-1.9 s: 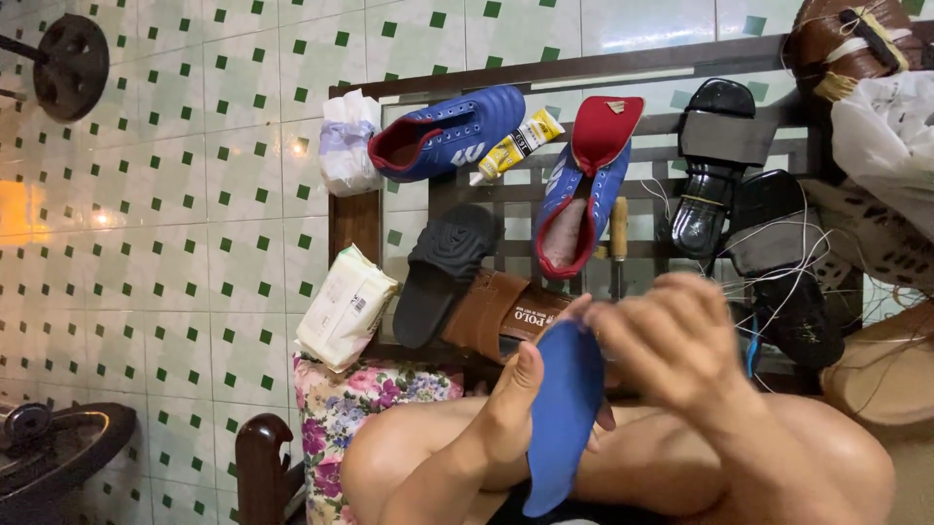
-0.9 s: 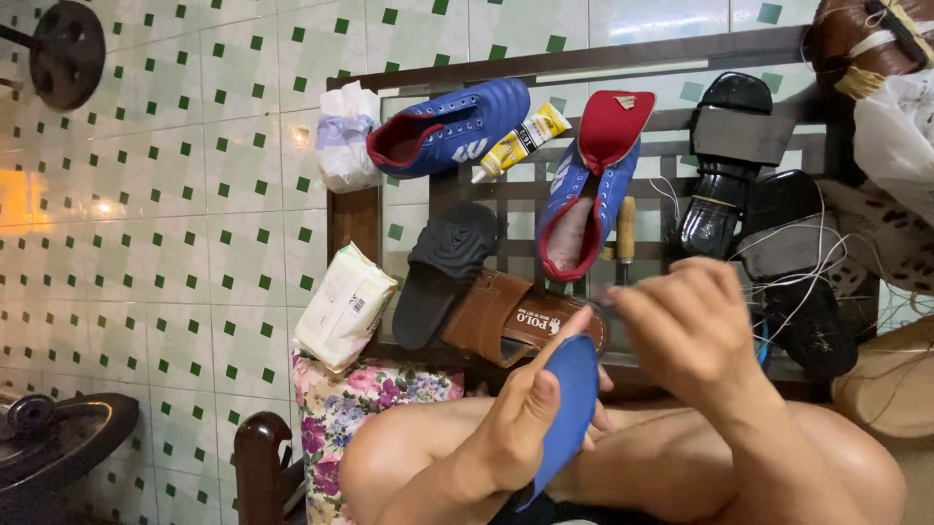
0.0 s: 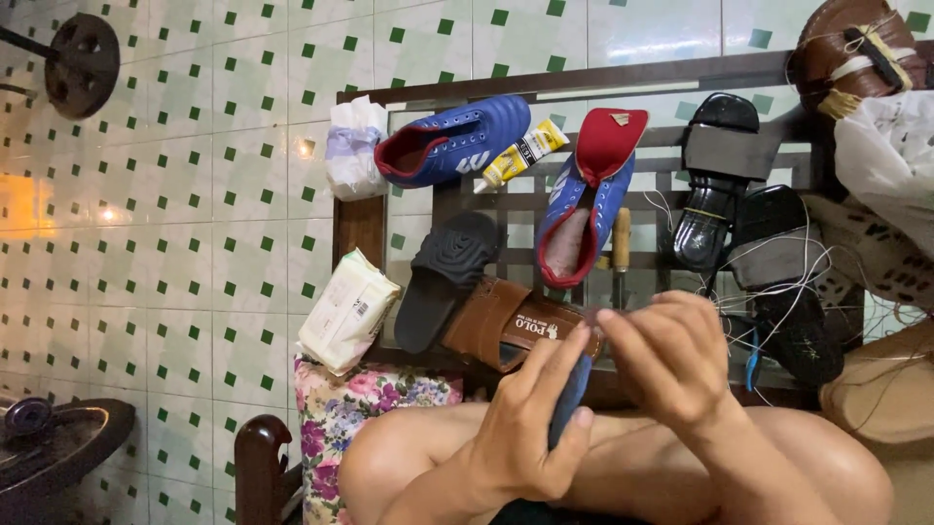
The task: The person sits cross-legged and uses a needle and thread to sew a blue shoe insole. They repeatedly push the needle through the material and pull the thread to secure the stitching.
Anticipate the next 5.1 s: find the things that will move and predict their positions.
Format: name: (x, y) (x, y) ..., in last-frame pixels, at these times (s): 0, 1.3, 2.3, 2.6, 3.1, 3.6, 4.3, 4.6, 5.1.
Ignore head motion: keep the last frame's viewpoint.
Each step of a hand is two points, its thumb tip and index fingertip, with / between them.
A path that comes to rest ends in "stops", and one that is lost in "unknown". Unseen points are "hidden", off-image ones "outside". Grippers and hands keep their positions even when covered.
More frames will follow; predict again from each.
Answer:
blue shoe insole: (569, 404) (562, 405) (553, 449) (552, 444) (552, 457) (552, 466) (559, 468) (557, 470) (568, 432)
small dark reddish-brown sandpaper piece: (598, 328) (609, 362) (639, 326) (645, 329) (649, 414) (650, 375) (631, 383) (634, 361) (643, 320)
left hand: (584, 414)/(586, 328) (570, 417)/(578, 320) (537, 340)/(614, 455) (533, 331)/(612, 453) (545, 355)/(587, 451) (528, 358)/(611, 482) (527, 367)/(616, 446) (530, 365)/(620, 427) (521, 367)/(571, 357)
right hand: (606, 321)/(604, 311) (597, 391)/(587, 386) (613, 346)/(613, 357) (625, 340)/(623, 355) (626, 465)/(638, 439) (613, 484)/(646, 407) (626, 485)/(620, 412) (609, 388)/(626, 391) (652, 306)/(647, 312)

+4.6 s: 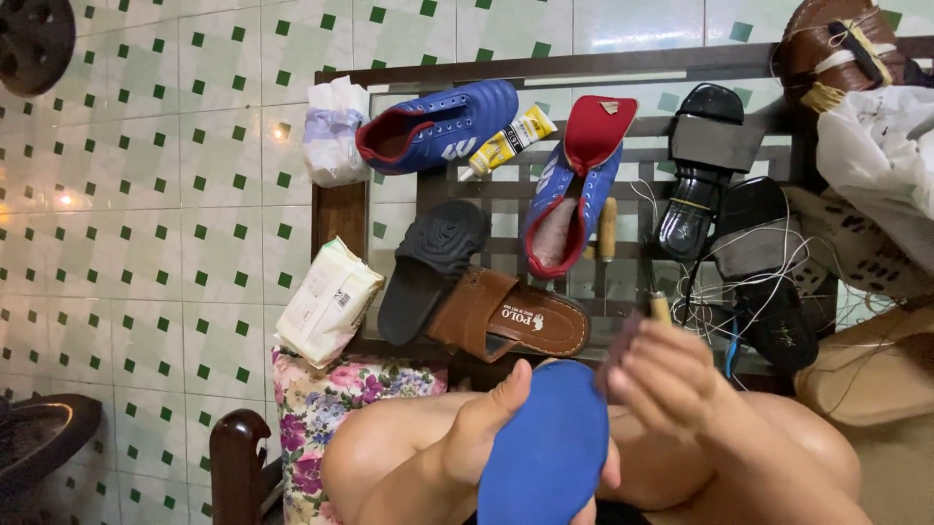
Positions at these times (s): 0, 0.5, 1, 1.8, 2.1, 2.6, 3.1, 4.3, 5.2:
blue shoe insole: (543, 455) (554, 417) (550, 378) (559, 365) (565, 387) (575, 392) (573, 402) (568, 370) (561, 406)
small dark reddish-brown sandpaper piece: (619, 347) (628, 306) (562, 331) hidden hidden hidden hidden hidden (571, 337)
left hand: (517, 352)/(605, 412) (508, 353)/(557, 343) (522, 380)/(552, 325) (547, 388)/(584, 331) (558, 389)/(579, 328) (546, 386)/(571, 335) (543, 356)/(592, 306) (572, 386)/(583, 302) (536, 351)/(574, 300)
right hand: (594, 374)/(611, 377) (638, 292)/(633, 298) (567, 347)/(569, 329) (555, 362)/(553, 346) (547, 370)/(554, 344) (601, 312)/(603, 300) (563, 340)/(559, 328) (568, 367)/(572, 350) (579, 349)/(578, 328)

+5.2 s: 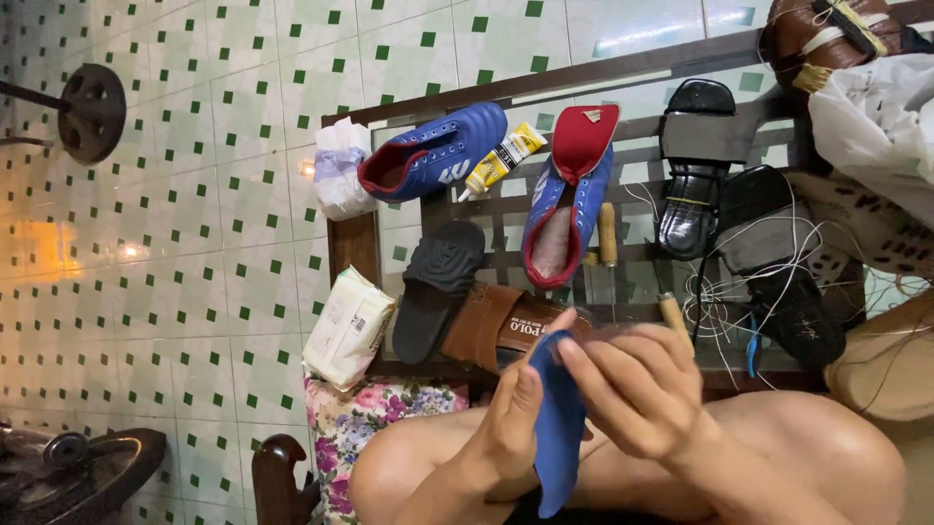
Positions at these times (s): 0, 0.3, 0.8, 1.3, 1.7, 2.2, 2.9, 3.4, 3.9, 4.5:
blue shoe insole: (558, 420) (556, 424) (560, 432) (553, 443) (554, 446) (536, 435) (550, 428) (553, 417) (547, 383) (549, 391)
small dark reddish-brown sandpaper piece: (563, 350) (557, 343) (594, 287) (595, 309) (572, 349) (618, 322) (531, 353) (535, 358) (567, 321) (563, 308)
left hand: (523, 367)/(570, 312) (519, 355)/(569, 313) (518, 364)/(579, 325) (513, 345)/(603, 436) (532, 353)/(616, 410) (504, 340)/(595, 371) (512, 368)/(578, 334) (531, 398)/(575, 368) (543, 405)/(566, 327) (564, 425)/(567, 337)
right hand: (573, 361)/(568, 341) (571, 352)/(557, 341) (621, 292)/(597, 277) (591, 370)/(586, 352) (584, 349)/(574, 352) (621, 288)/(613, 275) (550, 379)/(541, 357) (538, 374)/(536, 347) (589, 342)/(578, 312) (584, 334)/(572, 301)

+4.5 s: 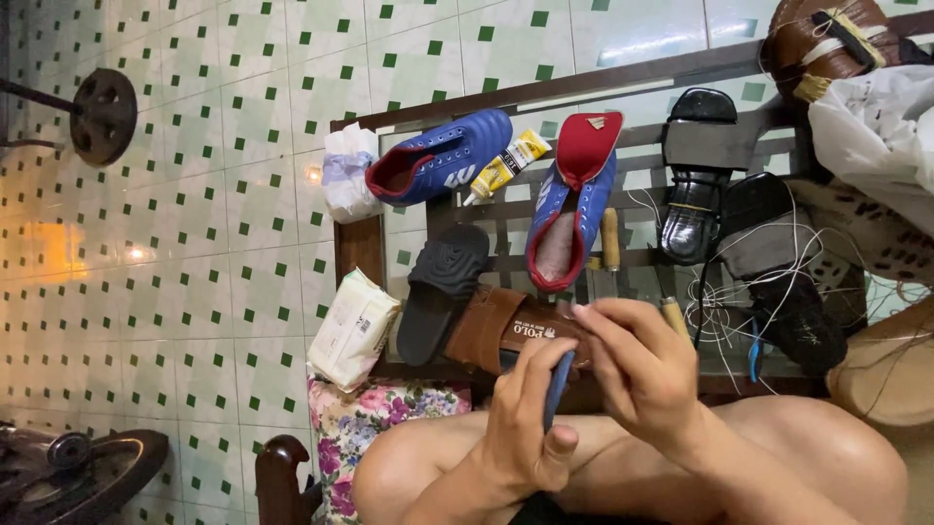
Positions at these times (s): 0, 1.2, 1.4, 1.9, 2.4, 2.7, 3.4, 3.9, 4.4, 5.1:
blue shoe insole: (556, 391) (559, 408) (557, 416) (558, 409) (559, 417) (561, 415) (554, 425) (557, 429) (557, 427) (547, 429)
small dark reddish-brown sandpaper piece: (569, 311) (559, 334) (559, 350) (580, 305) (566, 336) (575, 320) (568, 339) (567, 332) (580, 326) (578, 342)
left hand: (572, 423)/(574, 339) (545, 395)/(583, 383) (528, 386)/(582, 331) (526, 384)/(581, 335) (527, 375)/(589, 373) (526, 379)/(595, 361) (512, 363)/(585, 392) (517, 373)/(592, 392) (515, 364)/(588, 390) (502, 350)/(586, 372)
right hand: (590, 336)/(579, 304) (570, 351)/(567, 324) (572, 368)/(570, 344) (590, 322)/(585, 288) (593, 359)/(576, 331) (606, 340)/(588, 314) (589, 355)/(575, 335) (589, 349)/(572, 329) (606, 346)/(586, 320) (604, 353)/(584, 336)

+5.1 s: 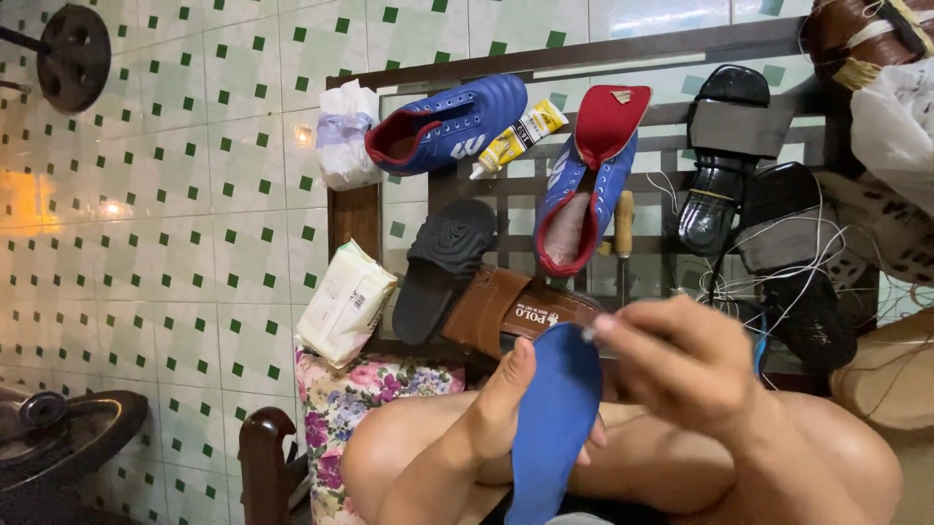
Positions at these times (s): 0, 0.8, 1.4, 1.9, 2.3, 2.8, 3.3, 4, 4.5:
blue shoe insole: (556, 420) (544, 400) (597, 367) (596, 353) (600, 333) (597, 344) (598, 375) (609, 352) (609, 334)
small dark reddish-brown sandpaper piece: (594, 332) (575, 352) (672, 377) (589, 351) (588, 350) (621, 340) (595, 353) (616, 360) (604, 353)
left hand: (513, 338)/(598, 362) (521, 337)/(581, 313) (544, 374)/(567, 336) (571, 403)/(602, 336) (575, 402)/(591, 321) (580, 415)/(603, 328) (580, 418)/(608, 332) (580, 413)/(607, 324) (568, 412)/(602, 326)
right hand: (620, 344)/(602, 327) (609, 389)/(575, 356) (691, 364)/(679, 389) (611, 367)/(601, 350) (611, 351)/(596, 335) (590, 368)/(584, 356) (610, 354)/(597, 340) (616, 356)/(614, 346) (582, 376)/(576, 368)

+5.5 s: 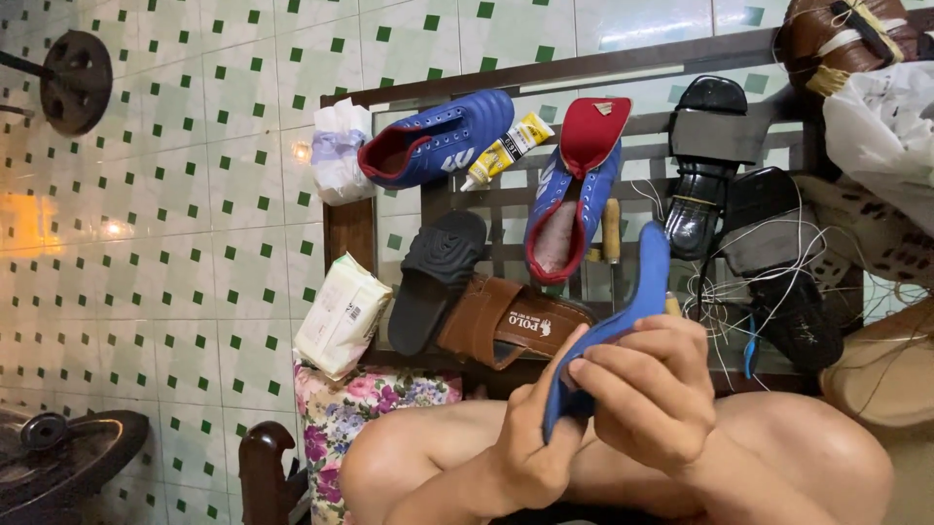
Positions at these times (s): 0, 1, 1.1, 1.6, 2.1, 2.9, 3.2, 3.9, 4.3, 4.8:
blue shoe insole: (606, 332) (612, 336) (595, 371) (603, 360) (602, 351) (614, 348) (606, 341) (612, 338) (591, 370) (609, 340)
small dark reddish-brown sandpaper piece: hidden hidden (599, 356) (632, 347) (627, 344) (602, 376) (601, 365) (595, 380) (591, 360) (586, 384)
left hand: (569, 418)/(581, 334) (567, 421)/(586, 337) (574, 426)/(589, 342) (573, 427)/(609, 344) (580, 421)/(604, 338) (595, 437)/(601, 342) (590, 421)/(602, 330) (568, 420)/(605, 337) stops
right hand: (581, 369)/(573, 364) (579, 400)/(570, 376) (597, 349)/(599, 343) (578, 405)/(578, 396) (573, 400)/(570, 396) (561, 431)/(556, 421) (569, 403)/(561, 396) (577, 379)/(572, 380) (588, 353)/(591, 353) (569, 383)/(569, 387)

